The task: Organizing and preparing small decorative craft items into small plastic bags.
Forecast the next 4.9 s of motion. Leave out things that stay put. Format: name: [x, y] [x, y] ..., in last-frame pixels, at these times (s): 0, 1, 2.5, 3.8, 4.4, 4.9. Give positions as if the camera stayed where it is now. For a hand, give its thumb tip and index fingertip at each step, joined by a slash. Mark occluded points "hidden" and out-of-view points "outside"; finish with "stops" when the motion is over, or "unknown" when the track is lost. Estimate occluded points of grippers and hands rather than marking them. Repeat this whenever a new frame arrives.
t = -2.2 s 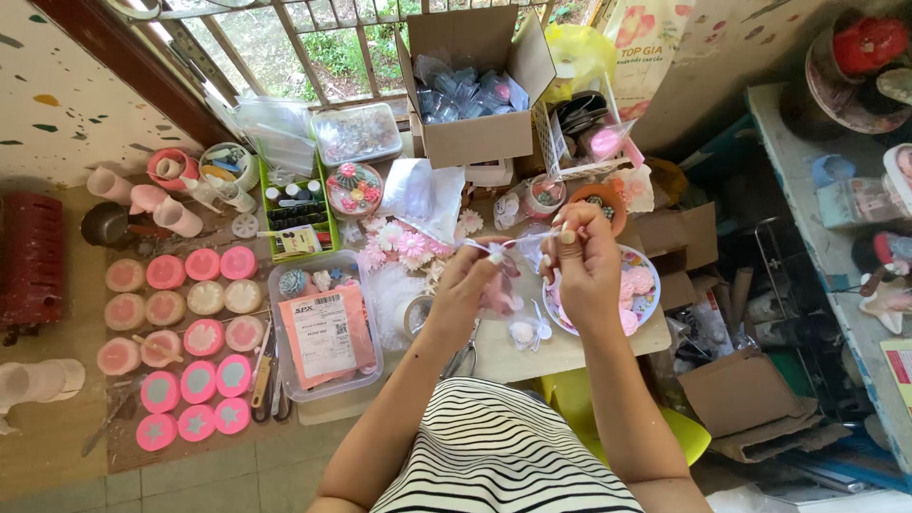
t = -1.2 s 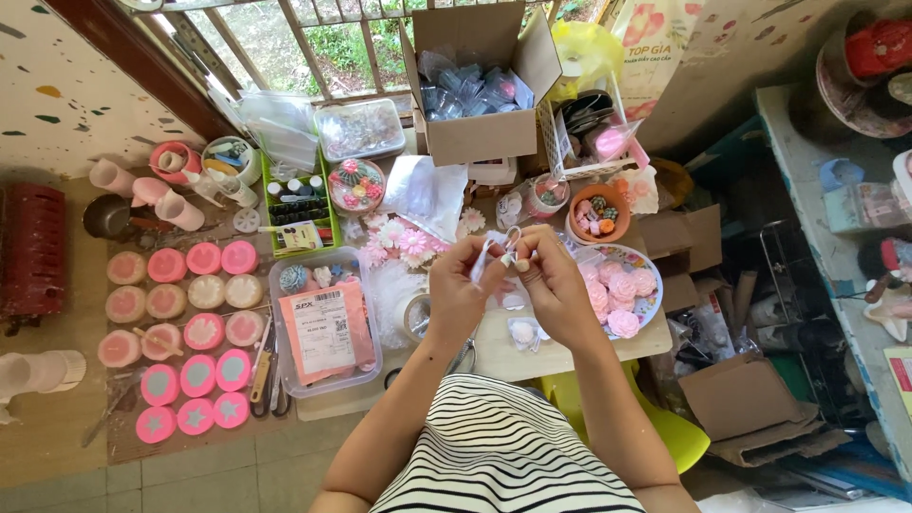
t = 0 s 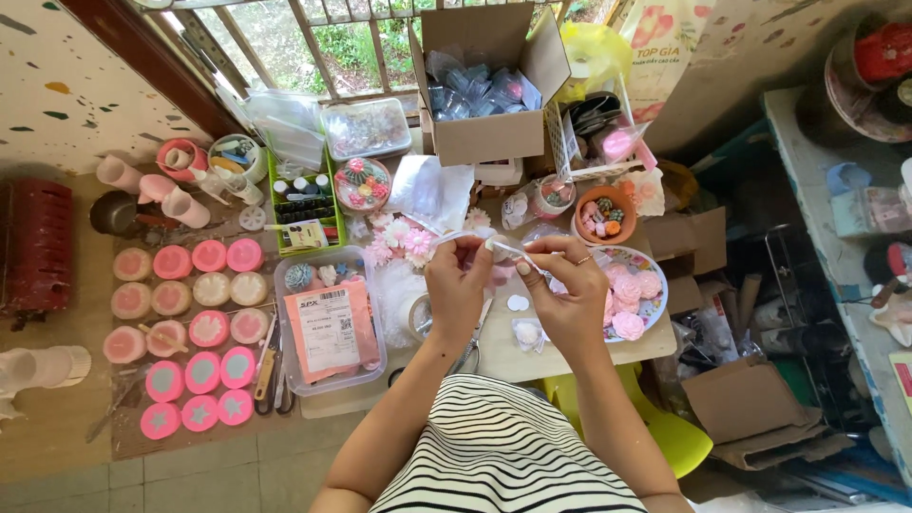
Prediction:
sheer drawstring bag with pink starfish and tag: [497, 271] [503, 283] [494, 283] [499, 293] [492, 301] [487, 297]
left hand: [487, 245]/[486, 244] [501, 258]/[494, 233] [476, 246]/[485, 246] [483, 257]/[486, 253] [479, 253]/[485, 254] [478, 261]/[480, 255]
right hand: [520, 263]/[524, 256] [535, 254]/[530, 257] [492, 250]/[490, 248] [502, 275]/[495, 271] [502, 267]/[505, 260] [503, 266]/[508, 260]

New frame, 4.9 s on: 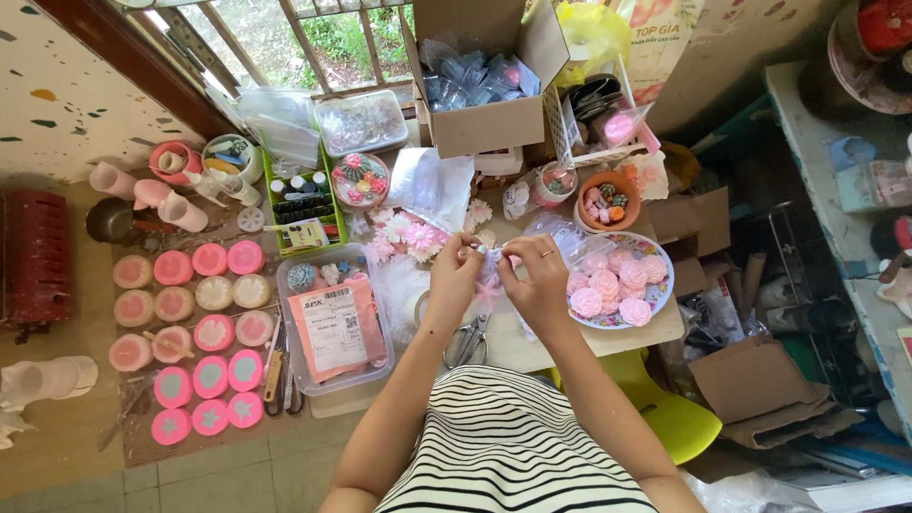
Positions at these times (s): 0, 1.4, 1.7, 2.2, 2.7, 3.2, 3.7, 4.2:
sheer drawstring bag with pink starfish and tag: [489, 289] [495, 279] [492, 274] [488, 279] [508, 281] [515, 322] [509, 325] [509, 325]
left hand: [478, 253]/[479, 246] [457, 243]/[458, 241] [459, 244]/[462, 241] [480, 255]/[462, 233] [503, 263]/[494, 238] [461, 264]/[455, 254] [423, 286]/[426, 287] [382, 308]/[378, 304]
right hand: [503, 257]/[508, 251] [518, 262]/[511, 262] [516, 263]/[511, 260] [515, 268]/[511, 267] [531, 278]/[526, 264] [519, 320]/[523, 312] [528, 262]/[529, 258] [588, 247]/[595, 241]

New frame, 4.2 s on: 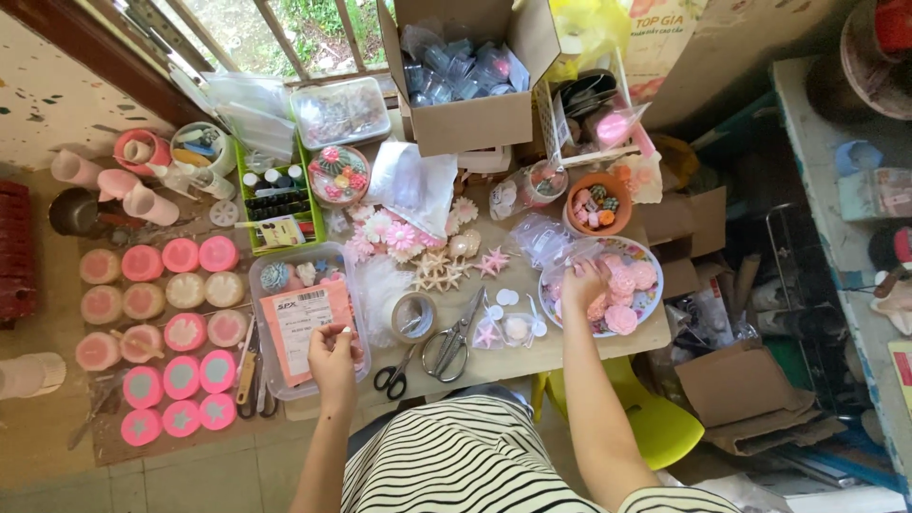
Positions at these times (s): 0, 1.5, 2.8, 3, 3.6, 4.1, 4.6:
sheer white drawstring bag: [577, 256] [485, 307] [461, 311] [464, 312] [461, 297] [427, 304] [437, 308]
left hand: [346, 332]/[343, 327] [476, 317]/[477, 315] [458, 325]/[448, 291] [462, 327]/[452, 296] [462, 317]/[449, 284] [434, 315]/[403, 279] [443, 323]/[411, 281]
right hand: [574, 264]/[581, 257] [500, 313]/[505, 298] [468, 313]/[470, 305] [467, 306]/[472, 298] [468, 301]/[455, 290] [497, 291]/[496, 294] [497, 278]/[494, 279]

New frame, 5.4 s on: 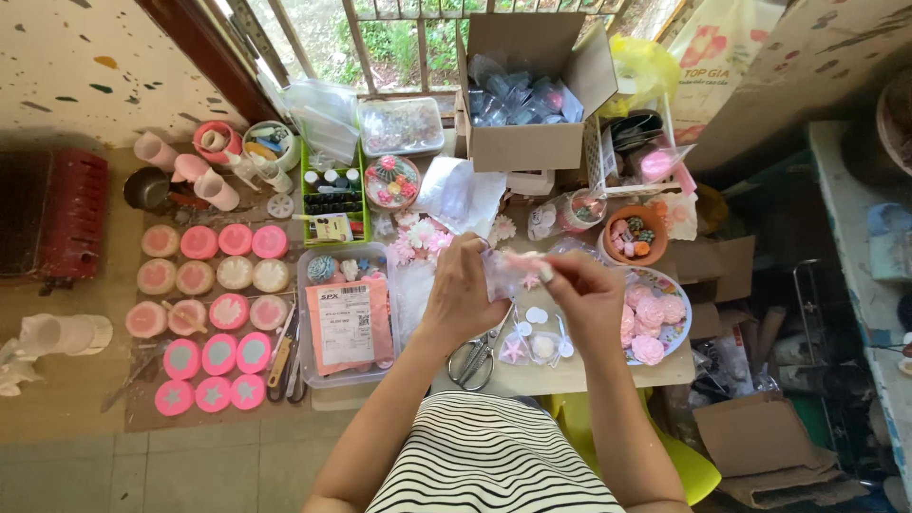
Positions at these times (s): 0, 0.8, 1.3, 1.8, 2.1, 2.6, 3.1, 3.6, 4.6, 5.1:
sheer white drawstring bag: [502, 274] [496, 281] [505, 285] [503, 279] [499, 280] [492, 275] [486, 296] [495, 308] [495, 289] [488, 305]
pink starfish ornament: [522, 264] [499, 284] [503, 293] [501, 284] [498, 280] [486, 278] [488, 299] [494, 313] [489, 298] [487, 312]
left hand: [505, 295]/[482, 248] [510, 298]/[480, 256] [480, 251]/[503, 257] [471, 244]/[487, 238] [452, 240]/[471, 241] [440, 241]/[458, 247] [451, 257]/[467, 257] [484, 255]/[505, 249] [506, 316]/[494, 256] [492, 283]/[496, 282]
right hand: [552, 272]/[550, 260] [505, 278]/[509, 266] [532, 258]/[529, 251] [545, 250]/[540, 245] [560, 248]/[548, 257] [580, 258]/[570, 266] [510, 273]/[507, 270] [498, 276]/[509, 267] [527, 257]/[514, 248] [526, 275]/[520, 260]

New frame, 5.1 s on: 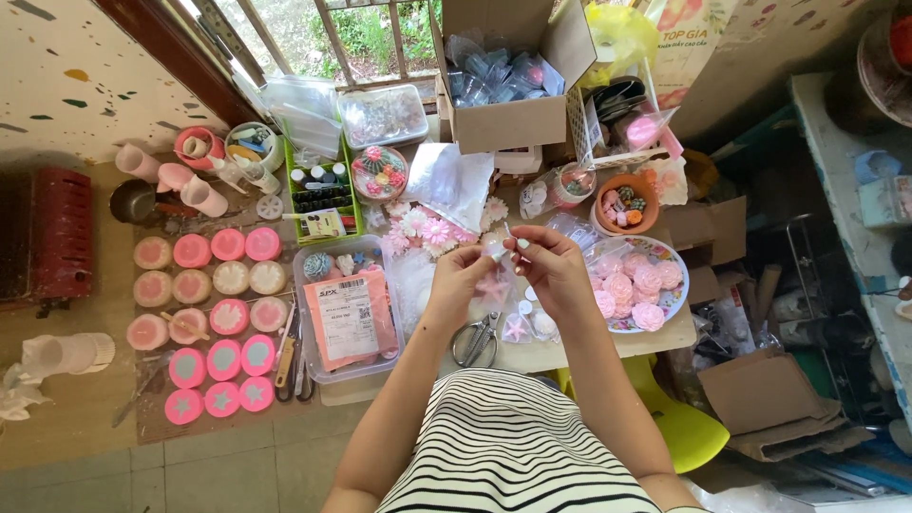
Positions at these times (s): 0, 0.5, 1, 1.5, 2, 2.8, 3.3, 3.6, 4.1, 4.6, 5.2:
sheer white drawstring bag: [492, 279] [490, 279] [487, 278] [488, 275] [497, 278] [489, 280] [489, 280] [490, 281] [485, 277] [488, 275] [472, 271]
pink starfish ornament: [490, 286] [486, 284] [484, 281] [488, 278] hidden hidden [489, 281] [488, 282] [484, 279] [488, 275] [471, 271]
left hand: [493, 257]/[497, 256] [485, 257]/[489, 256] [474, 251]/[478, 251] [481, 246]/[478, 242] [495, 263]/[494, 253] [479, 251]/[476, 248] [480, 252]/[476, 248] [481, 252]/[480, 248] [476, 251]/[474, 250] [471, 249]/[473, 248] [439, 245]/[444, 243]
right hand: [526, 245]/[519, 231] [545, 251]/[547, 241] [520, 260]/[521, 257] [504, 265]/[494, 252] [506, 255]/[502, 250] [493, 259]/[487, 244] [488, 253]/[487, 247] [492, 252]/[488, 237] [491, 254]/[485, 247] [492, 255]/[492, 246] [517, 256]/[517, 255]

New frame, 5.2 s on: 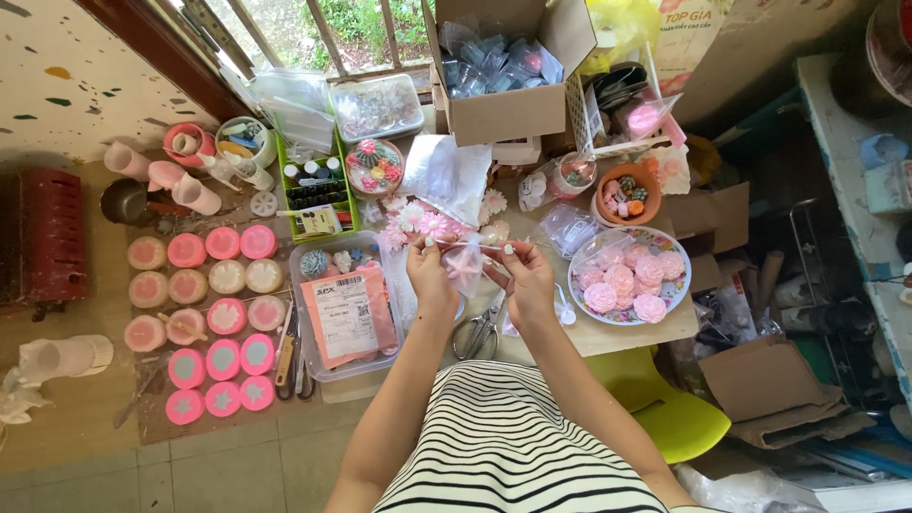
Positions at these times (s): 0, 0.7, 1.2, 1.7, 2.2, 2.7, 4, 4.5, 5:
sheer white drawstring bag: [465, 265] [463, 269] [500, 286] [478, 303] [471, 317] [494, 326] hidden hidden hidden
pink starfish ornament: [463, 265] [461, 270] [469, 288] [477, 307] [470, 321] [494, 328] hidden hidden hidden
small round white tag: hidden hidden [535, 282] [534, 282] [538, 278] [527, 265] [519, 262] [524, 250] [530, 253]
left hand: [431, 239]/[435, 237] [420, 243]/[422, 241] [505, 254]/[508, 247] [488, 266]/[490, 267] [479, 270]/[481, 274] [508, 265]/[513, 263] [512, 265]/[515, 263] [515, 264]/[517, 263] [520, 267]/[523, 263]
right hand: [509, 248]/[509, 247] [514, 250]/[513, 249] [512, 250]/[513, 241] [532, 289]/[535, 272] [541, 270]/[541, 266] [544, 266]/[543, 254] [534, 270]/[527, 251] [535, 266]/[533, 259] [537, 268]/[542, 256]

